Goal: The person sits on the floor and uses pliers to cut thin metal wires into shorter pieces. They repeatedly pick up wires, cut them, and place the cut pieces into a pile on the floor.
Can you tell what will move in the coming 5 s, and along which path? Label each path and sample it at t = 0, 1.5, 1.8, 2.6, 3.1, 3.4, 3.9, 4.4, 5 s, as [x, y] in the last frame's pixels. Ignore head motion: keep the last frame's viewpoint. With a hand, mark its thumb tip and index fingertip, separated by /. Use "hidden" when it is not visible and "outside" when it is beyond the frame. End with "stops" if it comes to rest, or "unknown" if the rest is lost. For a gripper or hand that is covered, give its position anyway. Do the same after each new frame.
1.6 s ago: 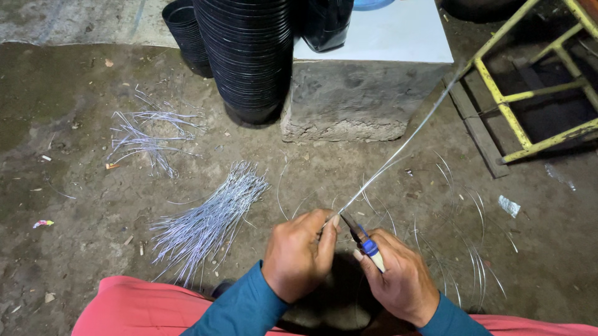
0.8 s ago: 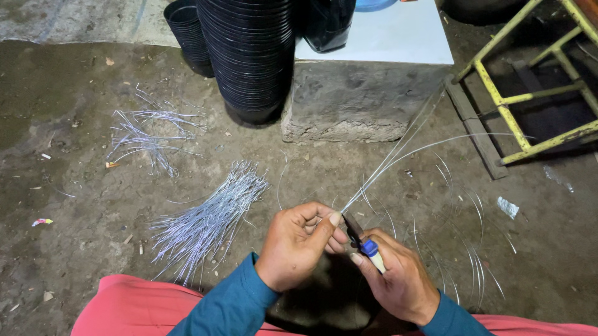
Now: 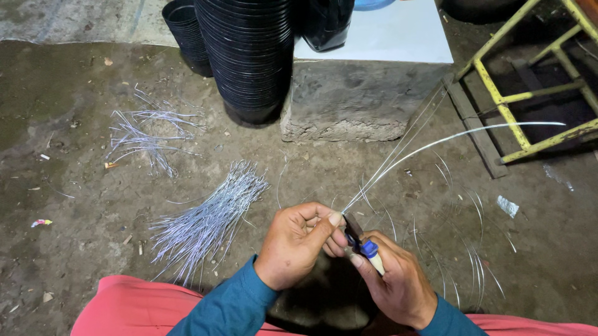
blue and white handled pliers: [364, 244] [364, 245] [363, 244] [349, 247] [361, 215] [364, 220] [359, 231] [372, 221] [364, 242]
bunch of long thin wires: [381, 171] [382, 172] [381, 172] [365, 164] [335, 168] [339, 170] [307, 180] [302, 176] [285, 187]
left hand: [336, 218]/[343, 224] [332, 218]/[342, 226] [331, 217]/[341, 227] [333, 215]/[344, 210] [331, 224]/[341, 218] [339, 224]/[347, 222] [323, 217]/[330, 219] [325, 219]/[333, 216] [262, 172]/[270, 166]
right hand: [354, 258]/[357, 249] [355, 257]/[358, 249] [355, 257]/[356, 246] [337, 247]/[339, 251] [342, 234]/[349, 234] [349, 238]/[364, 243] [342, 242]/[352, 244] [352, 237]/[353, 231] [355, 263]/[351, 255]

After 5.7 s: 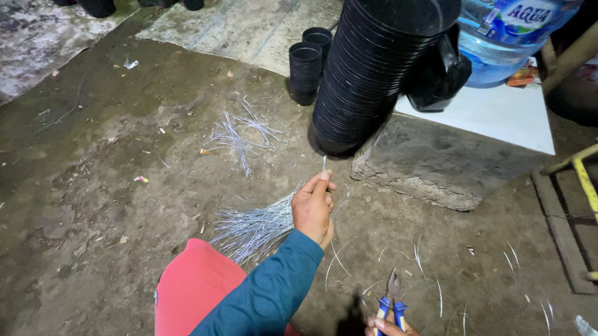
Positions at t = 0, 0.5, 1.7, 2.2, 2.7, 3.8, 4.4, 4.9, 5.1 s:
blue and white handled pliers: [392, 303] [418, 273] [417, 289] [399, 300] [377, 312] [349, 335] stops
bunch of long thin wires: [327, 201] [384, 221] [387, 263] [337, 237] [337, 237] [341, 252] [342, 265] [371, 233] [423, 261]
left hand: [325, 177]/[332, 173] [387, 222]/[386, 215] [393, 256]/[386, 262] [334, 198]/[334, 197] [242, 126]/[229, 140] [353, 287]/[349, 275] [324, 212]/[326, 214] [366, 222]/[374, 226] [414, 262]/[426, 267]
right hand: [377, 318]/[371, 310] [412, 286]/[415, 278] [410, 301]/[409, 315] [399, 312]/[408, 317] [381, 328]/[388, 325] [384, 306]/[381, 304] [403, 286]/[402, 283] [436, 315]/[431, 280] [417, 286]/[413, 271]

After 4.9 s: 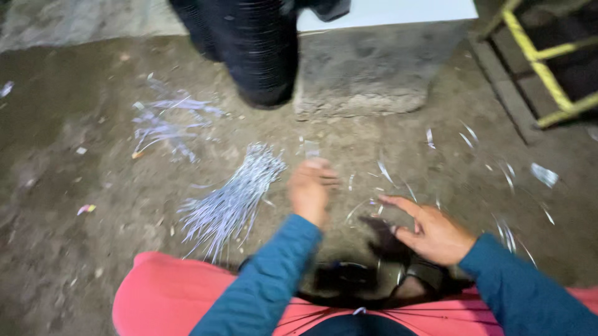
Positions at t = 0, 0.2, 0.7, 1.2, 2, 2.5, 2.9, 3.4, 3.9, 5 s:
bunch of long thin wires: [322, 177] [376, 184] [400, 178] [390, 180] [373, 188] [375, 188] [378, 190] [349, 189] [247, 150] [289, 161]
short twisted wire piece: hidden hidden hidden hidden [286, 136] [364, 162] [364, 168] [330, 168] hidden hidden
left hand: [314, 169]/[324, 169] [368, 189]/[380, 188] [279, 186]/[274, 176] [243, 204]/[242, 202] [285, 140]/[283, 133] [358, 170]/[365, 172] [371, 194]/[375, 189] [298, 167]/[304, 167] [245, 155]/[253, 145] [263, 155]/[270, 144]
right hand: [399, 230]/[387, 200] [376, 211]/[369, 198] [398, 186]/[394, 182] [392, 189]/[387, 186] [378, 197]/[370, 191] [380, 195]/[374, 190] [385, 194]/[388, 186] [366, 213]/[369, 205] [348, 260]/[351, 255] [354, 242]/[363, 243]

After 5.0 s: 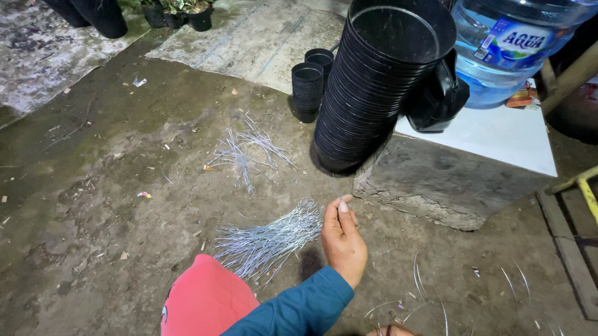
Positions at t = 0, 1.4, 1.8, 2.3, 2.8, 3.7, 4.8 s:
bunch of long thin wires: [349, 219] [324, 188] [341, 236] [415, 273] [431, 311] [433, 303] [441, 296]
left hand: [344, 206]/[352, 200] [326, 194]/[334, 191] [318, 190]/[326, 188] [368, 246]/[358, 253] [409, 315]/[432, 306] [425, 306]/[428, 308] [430, 299]/[441, 290]
right hand: [372, 325]/[381, 331] [386, 315]/[378, 285] [392, 302]/[382, 296] [438, 293]/[433, 297] [439, 317]/[440, 326] [449, 310]/[444, 301] [449, 309]/[441, 301]

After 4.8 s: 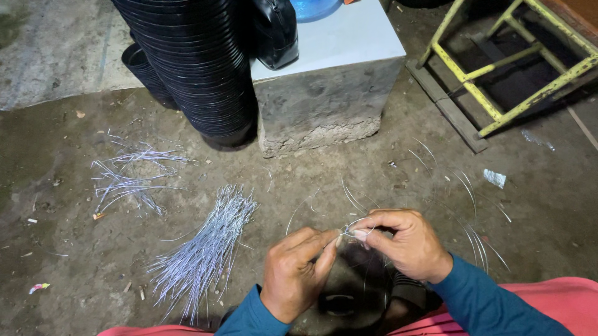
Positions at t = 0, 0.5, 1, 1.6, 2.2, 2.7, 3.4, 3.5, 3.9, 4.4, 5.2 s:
bunch of long thin wires: [346, 231] [339, 229] [340, 238] [334, 238] [342, 242] [349, 248] [351, 253] [343, 248] [340, 248] [341, 246] [335, 246]
left hand: [333, 244]/[337, 231] [334, 238]/[334, 233] [334, 243]/[334, 232] [325, 236]/[327, 229] [335, 251]/[340, 246] [337, 257]/[342, 252] [339, 261]/[344, 256] [333, 254]/[338, 247] [329, 255]/[335, 247] [330, 255]/[335, 249] [331, 252]/[336, 244]
right hand: [361, 235]/[353, 231] [355, 231]/[346, 222] [349, 255]/[349, 247] [340, 256]/[339, 252] [346, 246]/[338, 244] [354, 234]/[350, 232] [354, 237]/[350, 239] [344, 246]/[340, 250] [352, 247]/[355, 246] [341, 249]/[337, 257] [346, 267]/[346, 265]

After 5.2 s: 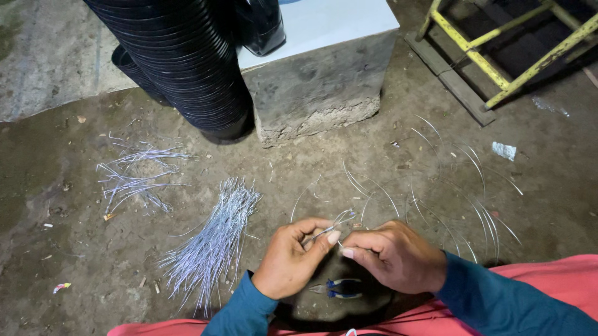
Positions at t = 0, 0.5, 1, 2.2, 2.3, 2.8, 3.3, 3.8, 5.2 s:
bunch of long thin wires: [336, 233] [324, 228] [326, 223] [273, 194] [289, 196] [341, 163] [358, 187] [359, 189] [333, 219]
left hand: [333, 240]/[338, 231] [316, 212]/[319, 210] [313, 209]/[317, 208] [220, 181]/[222, 181] [222, 181]/[224, 182] [254, 187]/[259, 175] [244, 222]/[245, 220] [244, 221]/[243, 221] [250, 163]/[247, 132]
right hand: [348, 254]/[348, 252] [338, 246]/[336, 247] [348, 242]/[340, 246] [369, 220]/[369, 218] [372, 218]/[371, 215] [431, 152]/[426, 153] [413, 155]/[414, 158] [371, 189]/[368, 182] [341, 208]/[336, 203]

